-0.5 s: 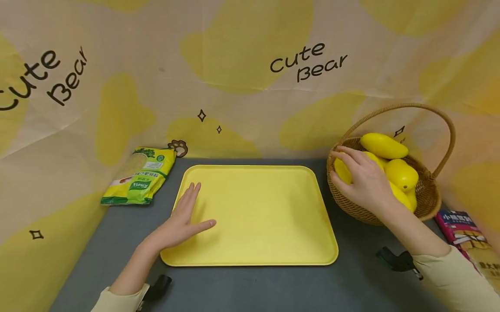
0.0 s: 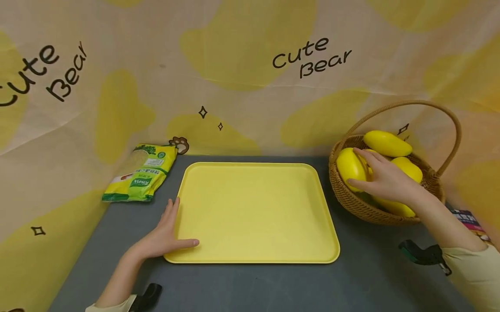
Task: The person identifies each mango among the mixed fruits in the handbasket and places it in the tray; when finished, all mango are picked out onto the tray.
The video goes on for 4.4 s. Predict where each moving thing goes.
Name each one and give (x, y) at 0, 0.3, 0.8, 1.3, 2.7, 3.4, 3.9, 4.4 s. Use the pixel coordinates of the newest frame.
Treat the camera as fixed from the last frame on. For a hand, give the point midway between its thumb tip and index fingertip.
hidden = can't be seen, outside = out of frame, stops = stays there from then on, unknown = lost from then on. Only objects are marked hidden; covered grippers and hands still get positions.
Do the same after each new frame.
yellow mango: (352, 169) (351, 168) (354, 166) (336, 169) (222, 180) (208, 178) stops
right hand: (349, 166) (347, 163) (352, 161) (332, 165) (219, 178) (197, 176) stops

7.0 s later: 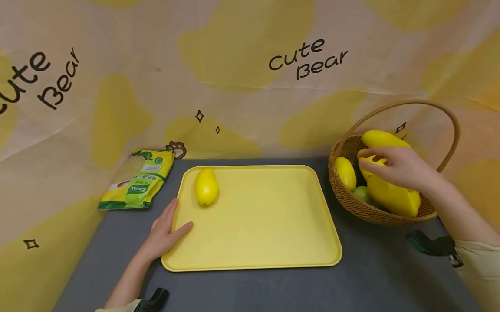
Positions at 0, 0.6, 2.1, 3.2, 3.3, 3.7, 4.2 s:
yellow mango: hidden (404, 171) (387, 171) (290, 186) (285, 188) (267, 190) (247, 188)
right hand: (358, 161) (393, 163) (381, 161) (288, 183) (283, 184) (264, 184) (244, 182)

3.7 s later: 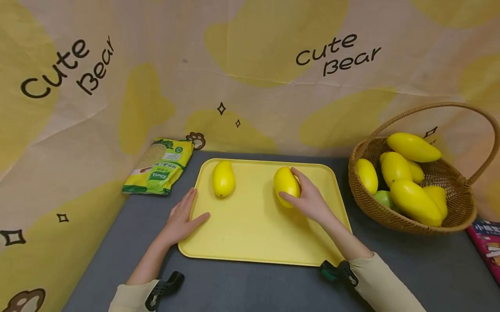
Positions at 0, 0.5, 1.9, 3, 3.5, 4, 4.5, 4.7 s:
yellow mango: (286, 186) (266, 183) (257, 178) stops
right hand: (283, 181) (262, 178) (253, 175) (268, 172) (301, 172) (353, 168) (397, 141) (402, 142)

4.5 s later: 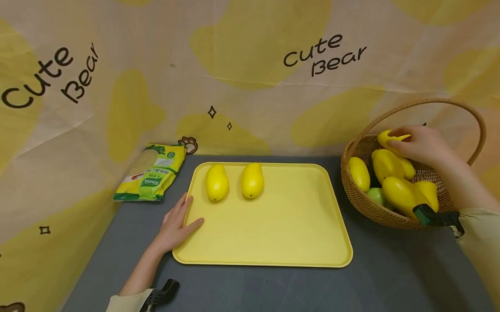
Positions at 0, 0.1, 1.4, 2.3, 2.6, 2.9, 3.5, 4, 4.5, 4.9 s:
yellow mango: (387, 165) (387, 165) (380, 167) (388, 153) (385, 149) (384, 151) (363, 160) (308, 176) (292, 180) (293, 185)
right hand: (386, 138) (391, 140) (379, 164) (392, 146) (391, 140) (390, 142) (373, 153) (311, 161) (296, 166) (292, 170)

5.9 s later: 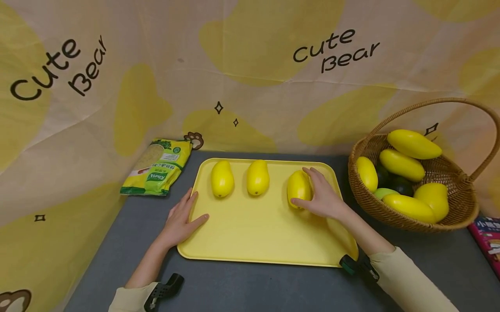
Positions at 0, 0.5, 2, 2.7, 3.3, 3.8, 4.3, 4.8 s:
yellow mango: (298, 189) (293, 185) (291, 179) stops
yellow mango: (409, 208) (409, 208) (409, 208) (409, 208) (409, 208) (408, 207) (399, 193) (395, 186)
right hand: (296, 183) (290, 184) (301, 177) (349, 174) (388, 195) (393, 203) (394, 182) (393, 178)

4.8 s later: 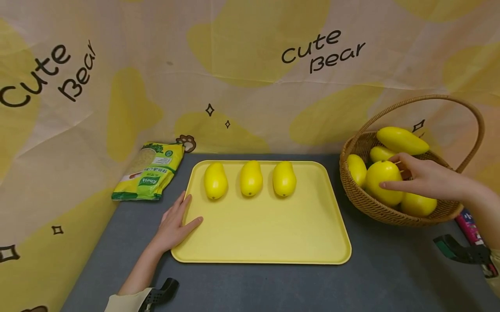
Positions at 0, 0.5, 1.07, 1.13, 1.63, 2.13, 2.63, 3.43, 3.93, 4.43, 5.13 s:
yellow mango: (384, 183) (384, 169) (347, 165) (341, 168) (315, 186) (314, 195) (311, 188) (312, 178) stops
right hand: (382, 174) (384, 161) (352, 156) (346, 160) (316, 188) (310, 194) (310, 192) (311, 181) (310, 180) (312, 182) (318, 187)

